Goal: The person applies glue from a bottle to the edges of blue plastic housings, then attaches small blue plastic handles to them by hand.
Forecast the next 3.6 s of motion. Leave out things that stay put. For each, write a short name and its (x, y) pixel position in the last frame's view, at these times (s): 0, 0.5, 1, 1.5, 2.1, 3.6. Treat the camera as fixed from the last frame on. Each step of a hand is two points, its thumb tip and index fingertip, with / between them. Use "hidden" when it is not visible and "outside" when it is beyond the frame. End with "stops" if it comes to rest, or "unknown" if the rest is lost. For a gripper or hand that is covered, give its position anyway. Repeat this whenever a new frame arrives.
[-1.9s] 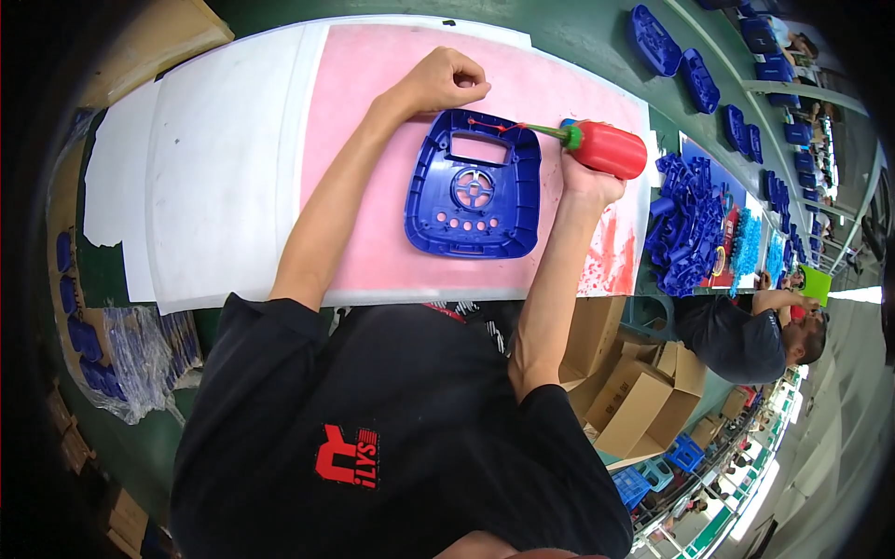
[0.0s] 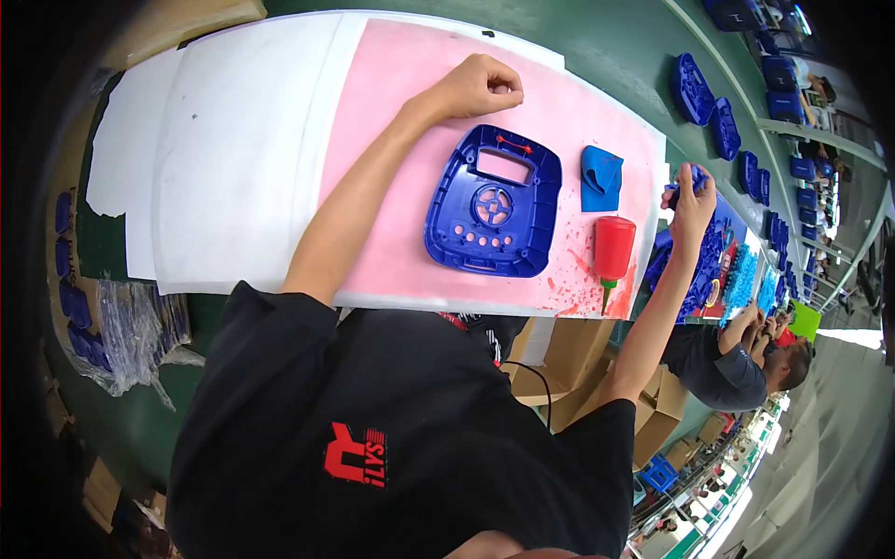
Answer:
blue plastic housing: (494, 203) (494, 203) (494, 203) (494, 203) (487, 207) (665, 78)
small blue plastic handle: (689, 184) (564, 165) (560, 115) (503, 138) hidden hidden
left hand: (521, 100)/(518, 102) (520, 96)/(520, 101) (519, 95)/(521, 99) (521, 87)/(525, 95) (507, 82)/(510, 91) (471, 81)/(469, 81)
right hand: (687, 172)/(687, 169) (562, 163)/(540, 152) (555, 132)/(562, 108) (509, 151)/(513, 129) (512, 161)/(498, 130) (521, 354)/(506, 339)

